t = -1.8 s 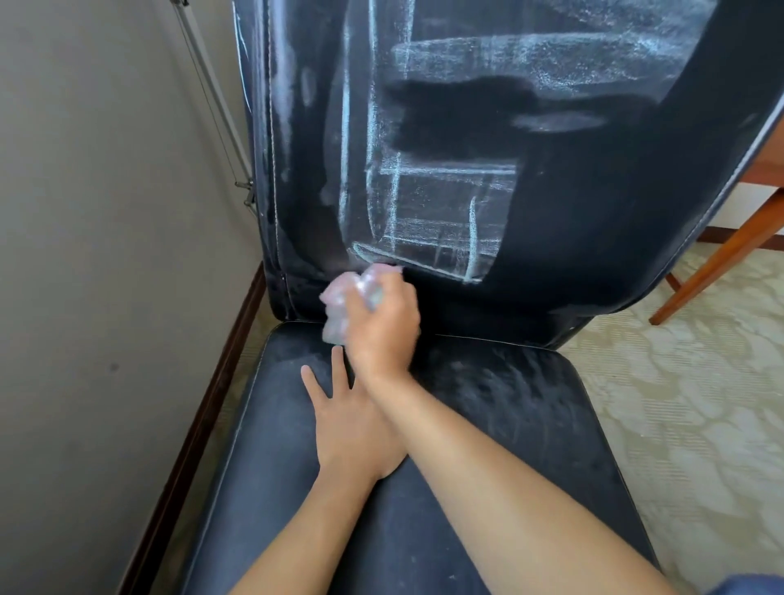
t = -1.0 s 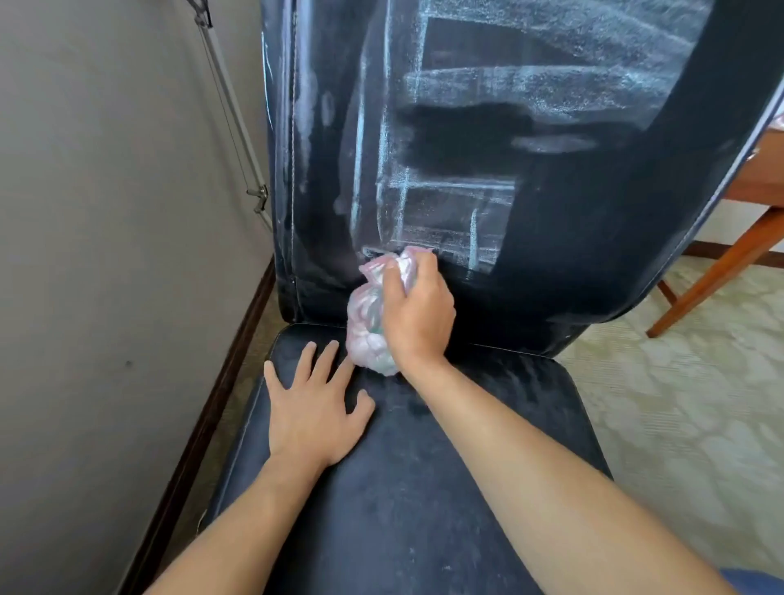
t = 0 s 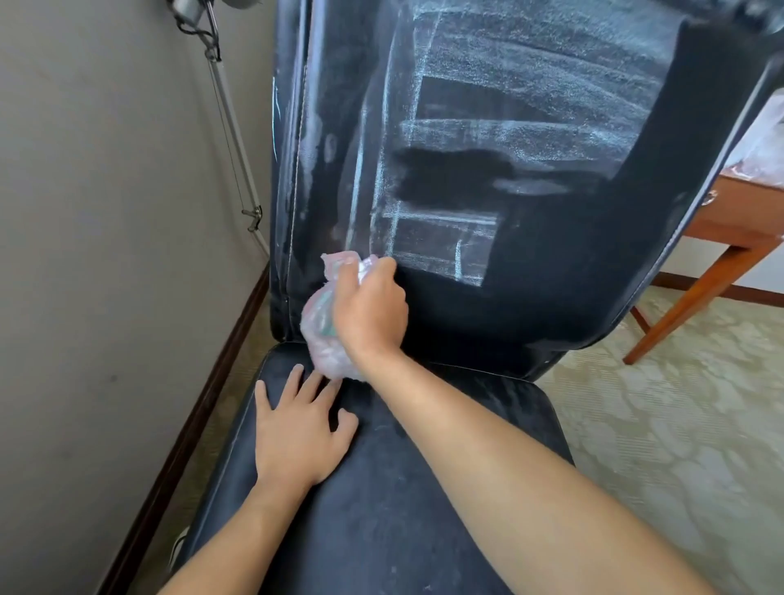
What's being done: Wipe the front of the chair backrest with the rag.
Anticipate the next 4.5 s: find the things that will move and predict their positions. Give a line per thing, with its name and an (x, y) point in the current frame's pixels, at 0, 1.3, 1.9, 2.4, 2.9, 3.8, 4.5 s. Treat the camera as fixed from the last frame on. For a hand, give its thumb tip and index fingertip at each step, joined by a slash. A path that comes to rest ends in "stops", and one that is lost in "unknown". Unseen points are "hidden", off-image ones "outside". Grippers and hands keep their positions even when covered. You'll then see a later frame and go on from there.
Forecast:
pink, white and teal rag: (328, 317) (467, 318) (472, 276) (462, 255) (439, 278) (404, 246) (381, 319)
left hand: (341, 409)/(336, 386) (384, 408)/(359, 364) stops
right hand: (362, 260)/(370, 275) (491, 250)/(500, 271) (496, 196)/(504, 222) (487, 173)/(497, 200) (461, 200)/(471, 227) (432, 157)/(439, 187) (381, 239)/(396, 264)

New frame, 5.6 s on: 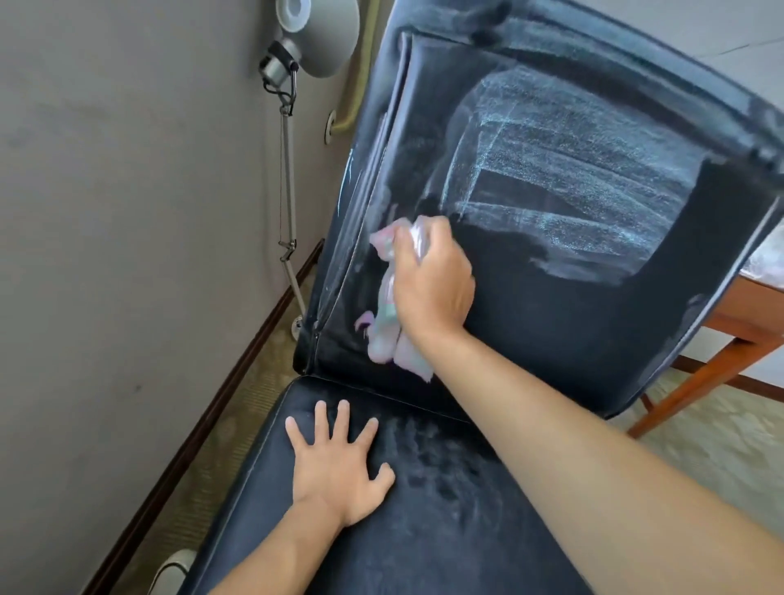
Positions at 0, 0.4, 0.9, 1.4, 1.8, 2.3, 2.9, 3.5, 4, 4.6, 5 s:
pink, white and teal rag: (390, 301) (338, 237) (362, 129) (329, 286) (332, 228) (352, 234) (323, 350) (313, 264) (435, 342) (459, 261) (403, 123)
left hand: (388, 459)/(371, 414) (324, 364)/(324, 369) (308, 347)/(311, 358) (281, 353)/(275, 364) (300, 344)/(296, 297) (243, 329)/(247, 321) (237, 329)/(241, 318) (247, 329)/(251, 320) (266, 341)/(269, 334) (397, 273)/(411, 203) (383, 285)/(399, 228)
right hand: (406, 225)/(413, 237) (360, 256)/(341, 233) (383, 106)/(393, 107) (331, 261)/(351, 269) (325, 209)/(338, 200) (323, 198)/(345, 192) (304, 324)/(313, 315) (300, 286)/(316, 284) (393, 381)/(360, 354) (452, 253)/(466, 207) (433, 113)/(419, 83)

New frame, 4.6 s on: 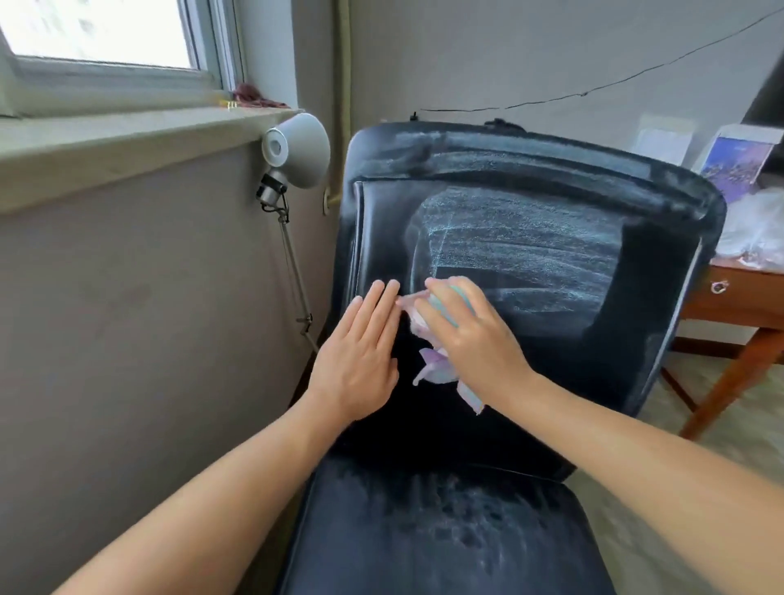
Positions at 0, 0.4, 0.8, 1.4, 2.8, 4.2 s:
pink, white and teal rag: (434, 343) (368, 244) (405, 314) (414, 328) (427, 347) (425, 351)
left hand: (386, 361)/(387, 301) (374, 377)/(381, 323) (380, 260)/(381, 213) (392, 267)/(385, 211) (396, 296)/(403, 237) (401, 296)/(403, 239)
right hand: (427, 337)/(430, 300) (389, 232)/(374, 212) (404, 305)/(404, 269) (427, 301)/(431, 283) (438, 303)/(453, 319) (436, 308)/(456, 320)

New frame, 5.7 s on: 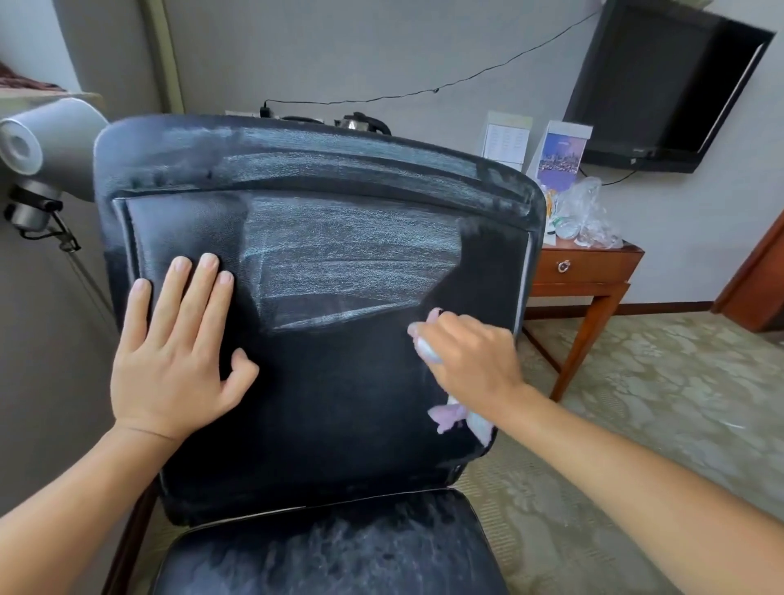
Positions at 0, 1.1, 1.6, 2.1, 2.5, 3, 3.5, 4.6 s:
pink, white and teal rag: (445, 380) (461, 311) (453, 315) (466, 310) (433, 285) (414, 323) (390, 358) (362, 363)
left hand: (233, 340)/(215, 270) (248, 311)/(236, 231) (248, 312)/(237, 235) (248, 311)/(235, 237) (242, 312)/(233, 237) (242, 312)/(233, 238) (239, 311)/(235, 238) (235, 313)/(234, 239)
right hand: (431, 317)/(434, 328) (466, 231)/(474, 251) (454, 251)/(450, 259) (462, 229)/(467, 239) (427, 211)/(434, 218) (407, 272)/(410, 278) (375, 310)/(368, 314) (324, 334)/(323, 334)

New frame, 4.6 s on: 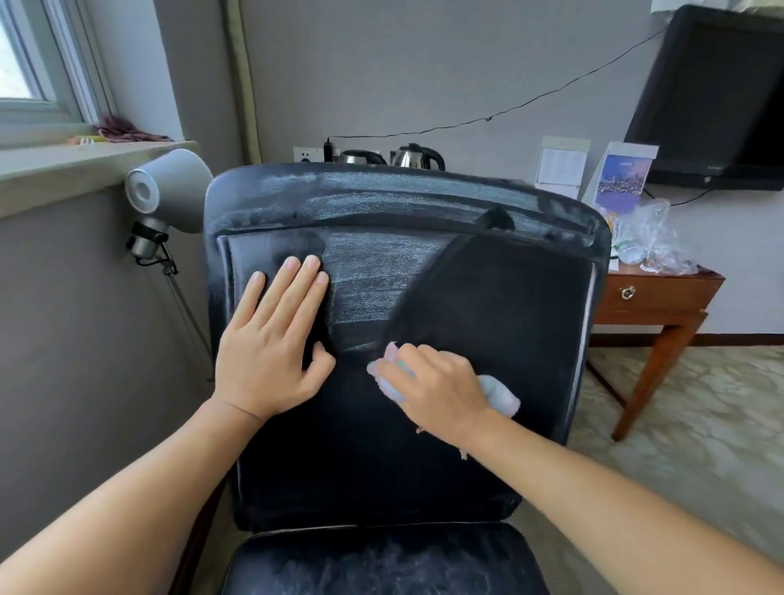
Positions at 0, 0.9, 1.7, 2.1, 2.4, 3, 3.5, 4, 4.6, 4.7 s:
pink, white and teal rag: (423, 388) (423, 307) (409, 297) (368, 301) (306, 288) (412, 324) (290, 308) (522, 319) (599, 345) (612, 355)
left hand: (310, 336)/(315, 271) (296, 336)/(304, 280) (294, 334)/(294, 280) (275, 330)/(272, 290) (267, 329)/(262, 293) (268, 332)/(271, 313) (261, 358)/(268, 317) (281, 344)/(273, 344) (511, 308)/(519, 256) (507, 311)/(520, 255)
right hand: (387, 359)/(387, 359) (427, 236)/(434, 232) (404, 218)/(416, 227) (355, 239)/(363, 243) (247, 251)/(246, 249) (410, 236)/(418, 245) (248, 218)/(259, 214) (521, 228)/(537, 227) (615, 255)/(623, 264) (636, 269)/(642, 275)

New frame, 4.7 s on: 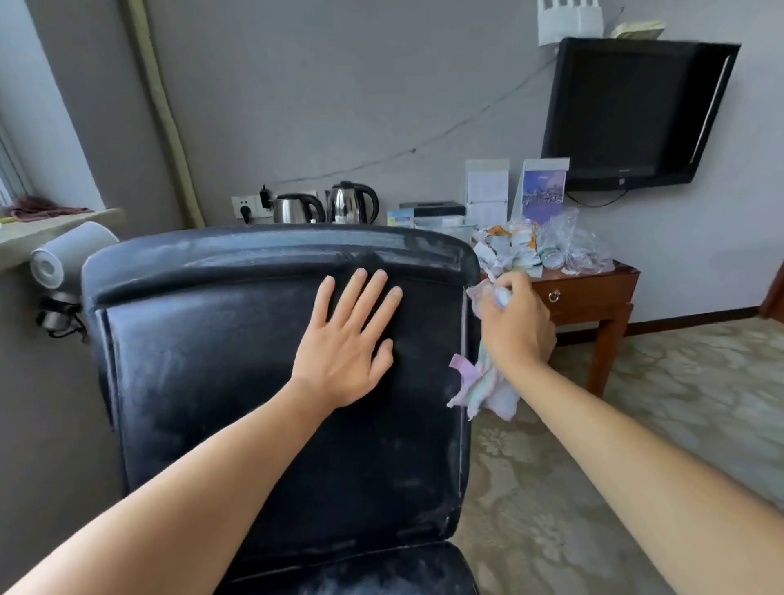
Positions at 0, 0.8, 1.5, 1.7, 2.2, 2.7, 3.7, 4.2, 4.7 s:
pink, white and teal rag: (483, 366) (441, 449) (514, 467) (478, 392) (484, 500) (440, 275) (414, 294) (413, 277) (373, 275)
left hand: (385, 338)/(390, 286) (379, 332)/(384, 282) (464, 384)/(468, 337) (460, 380)/(460, 335) (454, 388)/(464, 332) (328, 366)/(342, 313) (317, 367)/(327, 316) (321, 367)/(332, 317) (315, 368)/(325, 317)
right hand: (492, 285)/(498, 290) (437, 463)/(416, 446) (533, 435)/(539, 430) (466, 404)/(471, 383) (493, 463)/(498, 448) (429, 228)/(428, 209) (377, 215)/(377, 207) (395, 192)/(410, 235) (340, 186)/(359, 228)

